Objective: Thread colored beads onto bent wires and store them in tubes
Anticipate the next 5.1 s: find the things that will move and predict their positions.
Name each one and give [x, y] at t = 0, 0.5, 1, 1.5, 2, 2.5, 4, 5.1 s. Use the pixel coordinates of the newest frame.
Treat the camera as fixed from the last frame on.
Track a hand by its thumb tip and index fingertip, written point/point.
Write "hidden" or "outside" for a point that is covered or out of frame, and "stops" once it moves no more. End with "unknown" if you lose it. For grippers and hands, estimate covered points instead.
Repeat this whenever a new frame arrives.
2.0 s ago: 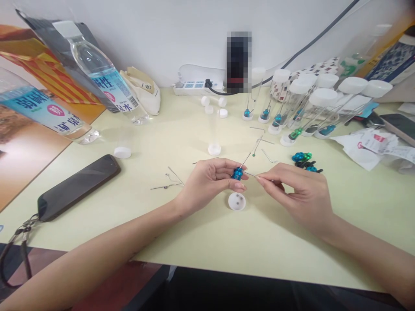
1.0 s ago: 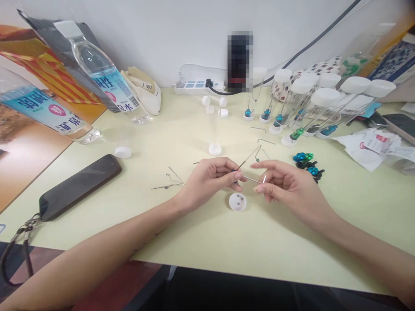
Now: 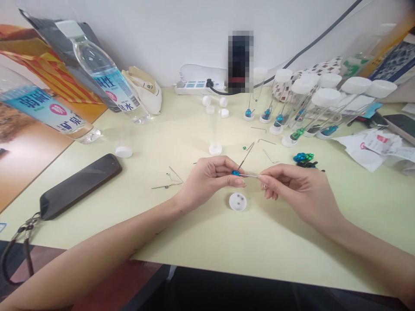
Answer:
bent wire with small green bead: [247, 155] [240, 147] [247, 154] [247, 154] [251, 159] [245, 152] [245, 154] [245, 156]
left hand: [248, 182]/[244, 176] [243, 172]/[241, 171] [247, 179]/[245, 176] [247, 181]/[246, 178] [247, 180]/[244, 176] [245, 177]/[243, 174] [245, 176]/[241, 174] [246, 181]/[243, 175]
right hand: [261, 180]/[260, 185] [262, 186]/[254, 176] [268, 180]/[261, 175] [274, 180]/[264, 183] [260, 181]/[257, 183] [267, 182]/[258, 181] [256, 174]/[250, 177] [256, 177]/[249, 180]

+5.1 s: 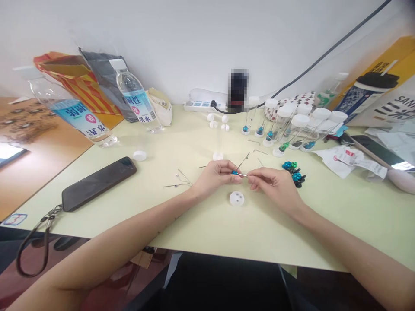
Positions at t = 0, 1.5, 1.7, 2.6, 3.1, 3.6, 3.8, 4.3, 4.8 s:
bent wire with small green bead: [243, 161] [243, 162] [244, 163] [241, 159] [238, 151] [248, 171] stops
bent silver wire: [244, 176] [245, 176] [245, 176] [245, 176] [249, 183] stops
left hand: [244, 179]/[241, 176] [243, 178]/[240, 175] [243, 177]/[240, 175] [242, 178]/[237, 176] [239, 171]/[237, 169] [243, 181]/[248, 176] stops
right hand: [252, 177]/[247, 180] [250, 178]/[246, 182] [247, 177]/[245, 180] [256, 179]/[245, 180] [254, 173]/[247, 173] [261, 168]/[255, 171] [265, 169]/[255, 173] [266, 168]/[255, 171] [272, 170]/[257, 173]

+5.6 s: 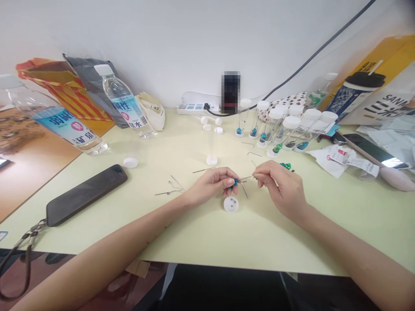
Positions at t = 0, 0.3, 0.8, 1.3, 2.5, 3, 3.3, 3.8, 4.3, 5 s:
shiny blue bead-shaped base: [235, 182] [234, 183] [234, 184] [232, 178] [227, 174] [231, 181] [232, 182] [233, 185] [227, 172] [229, 174]
bent wire with small green bead: [248, 177] [247, 178] [245, 181] [243, 180] [255, 168] [247, 181] [246, 182] [246, 185] [244, 174] [249, 170]
left hand: [238, 180]/[240, 186] [237, 180]/[239, 186] [238, 189]/[239, 184] [238, 187]/[236, 178] [228, 174]/[229, 175] [234, 185]/[234, 180] [235, 187]/[235, 182] [235, 189]/[236, 186] [228, 171]/[233, 172] [230, 173]/[232, 171]
right hand: [261, 174]/[256, 180] [258, 173]/[255, 180] [256, 182]/[248, 186] [256, 182]/[249, 184] [274, 170]/[260, 173] [257, 188]/[249, 189] [255, 190]/[248, 190] [253, 192]/[249, 192] [252, 174]/[249, 177] [264, 191]/[252, 195]

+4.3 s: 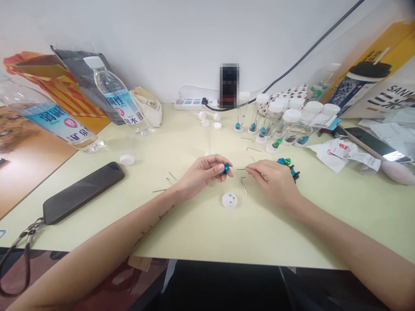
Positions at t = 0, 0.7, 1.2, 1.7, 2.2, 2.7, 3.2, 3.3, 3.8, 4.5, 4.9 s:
shiny blue bead-shaped base: [226, 168] [228, 170] [231, 174] [230, 175] [232, 176] [231, 177] [232, 184] [233, 187] [226, 172] stops
bent silver wire: [244, 185] [241, 178] [240, 173] [246, 176] [241, 174] [239, 175] [239, 179] [239, 178] [238, 174] [239, 175] [264, 154]
left hand: [227, 167]/[231, 168] [229, 169]/[231, 167] [233, 174]/[235, 172] [233, 176]/[235, 173] [236, 180]/[234, 176] [236, 181]/[233, 179] [236, 179]/[239, 184] [237, 181]/[239, 182] [232, 175]/[233, 175] [232, 173]/[236, 175] [232, 174]/[232, 173]
right hand: [251, 169]/[247, 173] [263, 187]/[251, 191] [247, 178]/[240, 181] [248, 173]/[246, 176] [248, 174]/[246, 177] [249, 177]/[244, 184] [248, 191]/[241, 185] [245, 190]/[240, 182] [246, 177]/[244, 191] [254, 187]/[243, 186] [268, 155]/[265, 157]

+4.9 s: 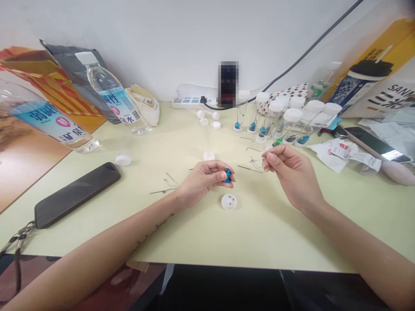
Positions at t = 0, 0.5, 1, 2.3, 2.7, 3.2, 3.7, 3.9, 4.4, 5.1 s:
shiny blue bead-shaped base: [228, 175] [227, 174] [225, 173] [222, 169] [217, 163] [217, 165] [215, 169] [218, 169] [222, 170] [228, 175]
bent wire with small green bead: [250, 168] [250, 168] [250, 168] [233, 154] [234, 162] [234, 166] [232, 166] [228, 148] [220, 146] [231, 151]
bent silver wire: [265, 155] hidden hidden hidden hidden hidden hidden [262, 141] [242, 174] [236, 170]
left hand: [232, 176]/[232, 175] [234, 180]/[232, 175] [232, 177]/[231, 173] [227, 174]/[228, 170] [222, 167]/[224, 164] [222, 167]/[225, 166] [224, 169]/[228, 170] [223, 162]/[225, 165] [223, 165]/[227, 165] [230, 177]/[234, 165]
right hand: [269, 156]/[266, 158] [264, 156]/[260, 161] [258, 166]/[261, 169] [253, 163]/[247, 166] [261, 168]/[252, 173] [262, 170]/[255, 177] [253, 166]/[243, 161] [262, 149]/[253, 135] [246, 166]/[241, 172] [247, 169]/[240, 174]

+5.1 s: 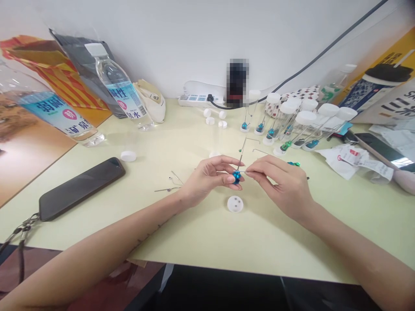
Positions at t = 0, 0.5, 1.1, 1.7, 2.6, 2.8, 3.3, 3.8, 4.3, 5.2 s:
shiny blue bead-shaped base: [237, 176] [232, 169] [232, 172] [231, 179] [232, 172] [229, 169] [230, 169] [229, 166] stops
bent wire with small green bead: [243, 152] [235, 144] [240, 150] [240, 153] [232, 150] [227, 147] [233, 153] [230, 147] stops
left hand: [239, 179]/[242, 167] [234, 172]/[237, 160] [235, 177]/[240, 159] [235, 185]/[237, 172] [235, 176]/[233, 168] [233, 173]/[230, 166] [235, 173]/[230, 167] [233, 171]/[230, 164] [234, 173]/[230, 167] [235, 169]/[228, 165]
right hand: [256, 172]/[249, 176] [260, 173]/[251, 175] [256, 180]/[251, 178] [256, 177]/[250, 180] [247, 176]/[246, 160] [259, 172]/[250, 169] [249, 167]/[245, 171] [256, 168]/[247, 170] [258, 167]/[251, 172] [257, 166]/[250, 169]

